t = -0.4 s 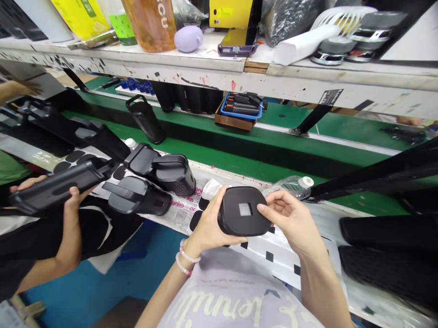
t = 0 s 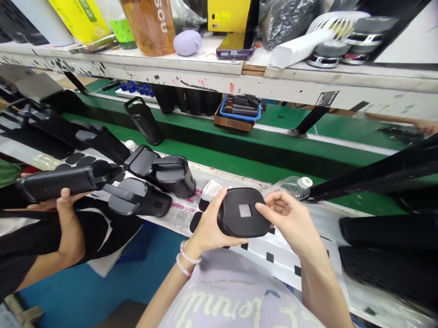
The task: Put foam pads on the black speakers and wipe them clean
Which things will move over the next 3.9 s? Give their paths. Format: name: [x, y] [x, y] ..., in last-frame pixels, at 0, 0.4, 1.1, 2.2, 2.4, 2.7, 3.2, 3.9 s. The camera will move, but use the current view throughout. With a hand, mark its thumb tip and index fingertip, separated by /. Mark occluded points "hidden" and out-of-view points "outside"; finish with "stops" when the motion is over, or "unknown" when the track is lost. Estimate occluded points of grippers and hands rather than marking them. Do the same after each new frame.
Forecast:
black speaker with handle: [241, 214] [236, 214] [239, 210] [210, 215] [242, 214] [312, 216] [261, 199] [255, 190]
left hand: [245, 243]/[227, 188] [241, 237]/[228, 191] [224, 208]/[218, 186] [171, 221]/[155, 198] [173, 214]/[167, 187] [196, 192]/[203, 166] [201, 229]/[177, 155] [174, 173]/[190, 168]
right hand: [255, 202]/[263, 205] [252, 199]/[251, 181] [257, 198]/[242, 194] [279, 205]/[263, 199] [361, 214]/[316, 204] outside/[437, 221] [355, 197]/[337, 171] [351, 209]/[375, 186]

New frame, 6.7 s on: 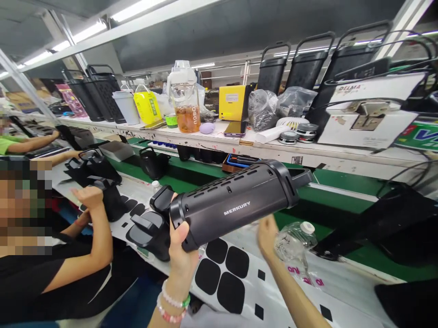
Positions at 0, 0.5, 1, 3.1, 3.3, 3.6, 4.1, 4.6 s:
black speaker with handle: [233, 202] [232, 209] [250, 235] [253, 237] [261, 255] [261, 225] [283, 241] [258, 218]
white wiping cloth: hidden [276, 182] hidden [320, 214] [305, 206] [272, 190] [428, 173] [332, 241]
left hand: [179, 218]/[180, 199] [196, 211]/[198, 196] unknown
right hand: [266, 214]/[262, 213] [271, 207]/[265, 190] [304, 196]/[298, 203] [347, 200]/[321, 197] unknown

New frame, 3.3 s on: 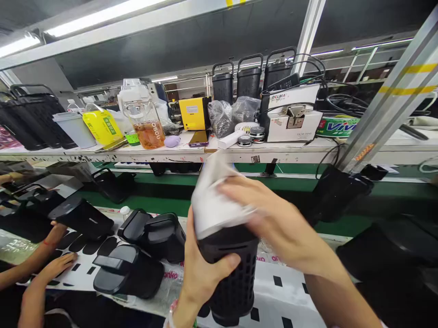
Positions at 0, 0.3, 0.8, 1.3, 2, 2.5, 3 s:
black speaker with handle: [229, 264] [229, 232] [249, 241] [226, 225] [234, 237] [249, 242] [243, 235]
white wiping cloth: [258, 205] [226, 198] [319, 164] [281, 231] [251, 293] stops
left hand: [232, 250]/[195, 204] [238, 250]/[203, 203] [246, 267]/[225, 211] [226, 240]/[213, 203] [235, 253]/[227, 213] [179, 230]/[193, 213] [181, 245]/[179, 222]

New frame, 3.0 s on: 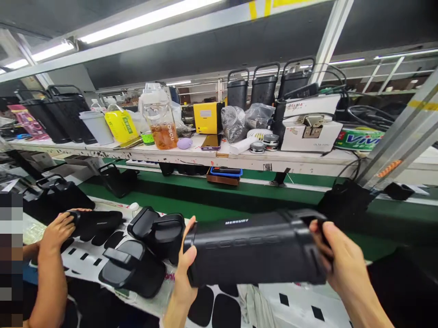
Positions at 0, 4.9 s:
black speaker with handle: [253, 249] [212, 203]
white wiping cloth: [259, 307] [202, 277]
left hand: [189, 252]/[187, 228] [227, 288]/[203, 253]
right hand: [325, 229]/[310, 242] [214, 266]/[207, 252]

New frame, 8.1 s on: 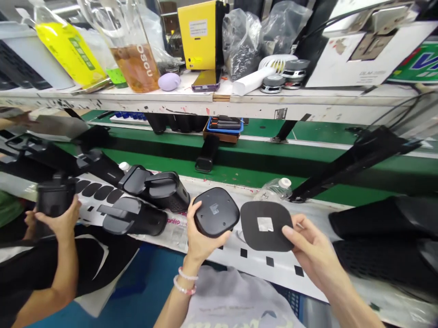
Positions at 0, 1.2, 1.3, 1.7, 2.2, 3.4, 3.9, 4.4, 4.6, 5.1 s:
black speaker with handle: [216, 213] [231, 223] [230, 224] [231, 223] [231, 223] [231, 222] [230, 222] [231, 220] [226, 217] [226, 208]
black foam pad: [266, 225] [222, 217] [221, 218] [221, 217] [221, 216] [220, 215] [219, 215] [222, 213] [220, 211] [196, 181]
left hand: [225, 228]/[199, 202] [242, 257]/[210, 201] [241, 257]/[211, 200] [241, 255]/[212, 200] [241, 255]/[212, 199] [242, 255]/[213, 198] [242, 255]/[210, 199] [240, 247]/[212, 197] [239, 239]/[212, 194] [191, 196]/[177, 173]
right hand: [282, 226]/[289, 231] [246, 217]/[255, 220] [246, 217]/[255, 220] [246, 216]/[255, 220] [246, 216]/[254, 220] [244, 215]/[253, 219] [242, 214]/[253, 219] [239, 207]/[255, 199] [225, 211]/[226, 191] [270, 219]/[258, 212]

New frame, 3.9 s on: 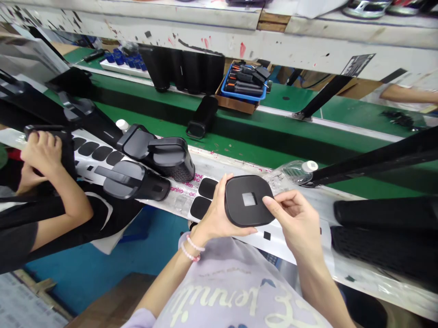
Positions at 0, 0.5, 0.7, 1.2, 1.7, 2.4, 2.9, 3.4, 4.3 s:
black speaker with handle: [247, 202] [249, 201] [242, 196] [244, 187] [288, 187] [296, 185] [277, 175] [261, 171] [251, 171]
black foam pad: [250, 200] [249, 198] [243, 194] [214, 153] [212, 154] hidden hidden hidden hidden
left hand: [255, 236]/[226, 175] [253, 228]/[228, 173] [252, 219]/[228, 170] [213, 171]/[190, 139] [200, 170]/[207, 143] [199, 143]/[206, 133] [182, 148]/[192, 142] [170, 153]/[178, 145] [169, 147]/[175, 144]
right hand: [265, 197]/[275, 203] [263, 189]/[281, 181] [244, 190]/[246, 168] [288, 203]/[272, 193] [374, 200]/[360, 209] outside unknown

